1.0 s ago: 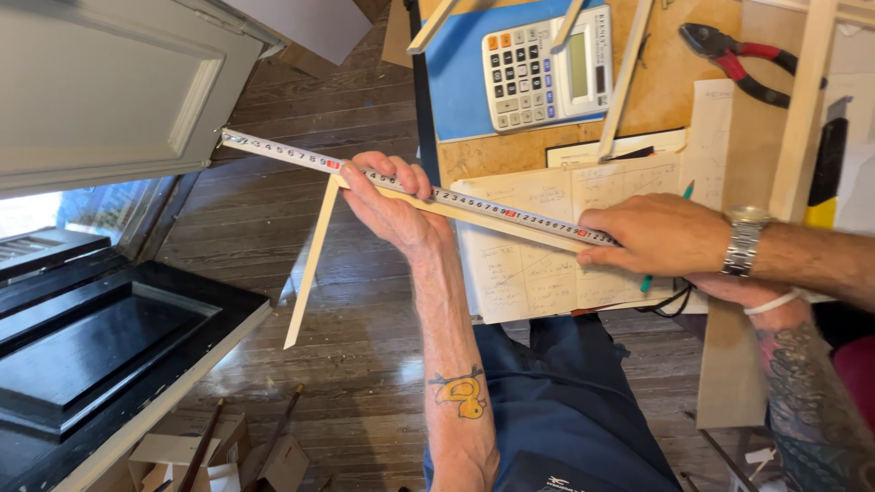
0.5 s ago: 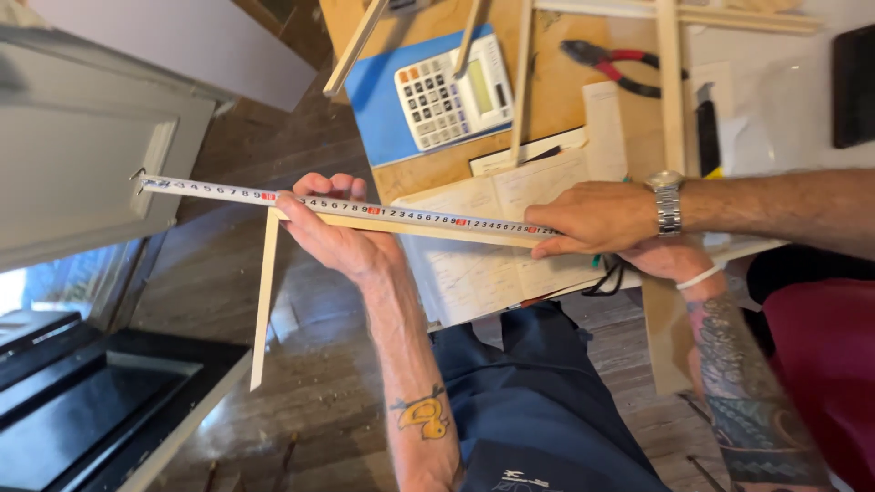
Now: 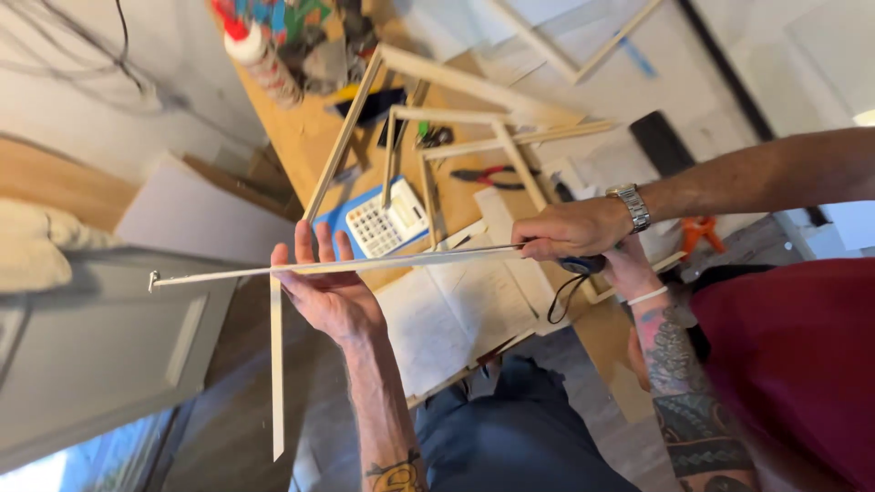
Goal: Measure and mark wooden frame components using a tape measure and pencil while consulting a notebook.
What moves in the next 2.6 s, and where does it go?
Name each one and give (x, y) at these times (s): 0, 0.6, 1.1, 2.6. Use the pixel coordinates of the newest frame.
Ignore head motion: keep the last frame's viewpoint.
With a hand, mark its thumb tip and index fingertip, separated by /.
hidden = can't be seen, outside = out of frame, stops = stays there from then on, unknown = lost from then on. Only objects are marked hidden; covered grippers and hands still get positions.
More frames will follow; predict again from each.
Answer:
L-shaped wooden frame piece: (376, 265) outside stops
tape measure: (458, 251) (742, 58) stops
green pencil: (564, 307) (670, 326) (594, 454) hidden
left hand: (276, 273)/(279, 250) (464, 268)/(466, 254) (432, 316)/(437, 311) (472, 316)/(475, 315)
right hand: (525, 250)/(544, 253) (674, 286)/(655, 302) (573, 418)/(576, 443) (612, 459)/(596, 478)

